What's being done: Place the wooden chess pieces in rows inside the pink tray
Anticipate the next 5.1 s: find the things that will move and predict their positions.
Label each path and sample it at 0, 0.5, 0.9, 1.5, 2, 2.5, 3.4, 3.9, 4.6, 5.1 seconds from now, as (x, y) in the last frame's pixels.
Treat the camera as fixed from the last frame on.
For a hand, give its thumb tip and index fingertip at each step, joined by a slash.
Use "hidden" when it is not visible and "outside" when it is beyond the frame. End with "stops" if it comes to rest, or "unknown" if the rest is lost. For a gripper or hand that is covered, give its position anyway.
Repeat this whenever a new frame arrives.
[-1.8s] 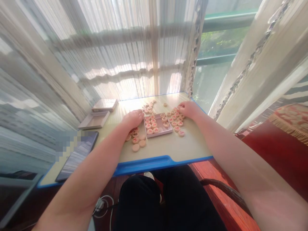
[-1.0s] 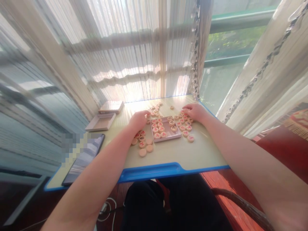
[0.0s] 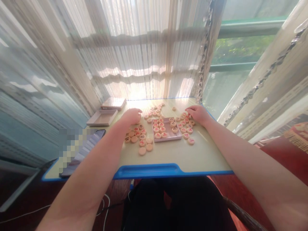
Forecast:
left hand: (139, 116)/(143, 113) (143, 127)/(144, 119) (146, 123)/(144, 122) (142, 117)/(142, 116) (131, 132)/(129, 128) (132, 128)/(131, 126) (133, 122)/(133, 119) (122, 136)/(127, 127) (121, 135)/(123, 131) (123, 133)/(124, 128)
right hand: (189, 110)/(187, 111) (189, 108)/(186, 109) (187, 111)/(184, 112) (186, 112)/(184, 114) (185, 114)/(183, 115) (184, 114)/(182, 115) (179, 113)/(175, 111) (163, 137)/(156, 115) (177, 111)/(183, 91) (171, 117)/(170, 102)

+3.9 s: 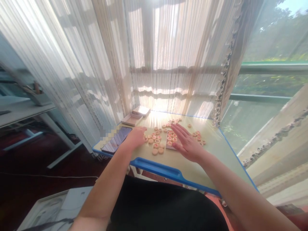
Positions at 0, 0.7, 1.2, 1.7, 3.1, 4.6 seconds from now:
left hand: (142, 137)/(146, 131) (141, 136)/(143, 133) (142, 135)/(144, 131) (164, 131)/(164, 124) (181, 129)/(183, 125) (171, 126)/(171, 128)
right hand: (173, 144)/(171, 126) (190, 128)/(197, 113) (183, 132)/(185, 120) (184, 133)/(181, 125) (182, 131)/(178, 127) (186, 146)/(184, 142)

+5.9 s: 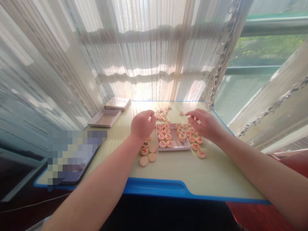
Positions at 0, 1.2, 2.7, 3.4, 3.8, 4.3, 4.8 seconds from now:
left hand: (152, 115)/(155, 115) (147, 120)/(150, 118) (154, 119)/(156, 118) stops
right hand: (190, 119)/(185, 117) (198, 118)/(193, 116) (193, 135)/(194, 135) (195, 135)/(198, 135) (200, 138)/(195, 137) (196, 137)/(198, 138) (198, 140)/(197, 140)

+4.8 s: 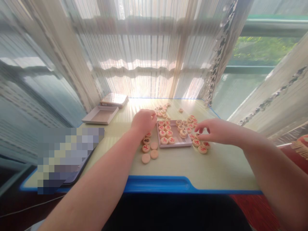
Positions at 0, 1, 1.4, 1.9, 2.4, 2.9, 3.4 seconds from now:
round wooden chess piece with dark character: (198, 134) (182, 140) (182, 142) (180, 139) (182, 140) stops
right hand: (199, 136)/(198, 136) (183, 144)/(180, 139) (183, 146)/(176, 142) (179, 138)/(176, 139) (184, 139)/(178, 142) (188, 138)/(180, 141) (188, 137)/(186, 142)

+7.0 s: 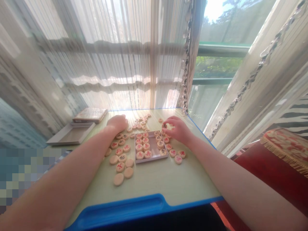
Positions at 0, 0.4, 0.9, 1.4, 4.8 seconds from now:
round wooden chess piece with dark character: (165, 126) (166, 140) (163, 149) (165, 151) (163, 152)
left hand: (126, 120)/(124, 122) (131, 116)/(128, 124) (130, 118)/(127, 125) (130, 119)/(126, 125) (139, 121)/(138, 118)
right hand: (164, 130)/(163, 126) (163, 147)/(162, 143) (164, 156)/(160, 151) (165, 154)/(161, 152) (172, 126)/(172, 126)

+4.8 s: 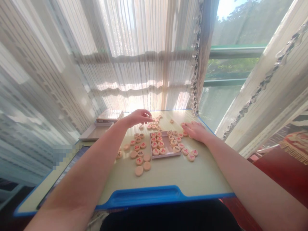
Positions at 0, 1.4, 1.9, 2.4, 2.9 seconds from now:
left hand: (153, 121)/(152, 118) (153, 117)/(150, 127) stops
right hand: (183, 126)/(183, 126) (166, 139)/(165, 136) (166, 142)/(164, 139) (166, 141)/(166, 141) (166, 139)/(164, 139)

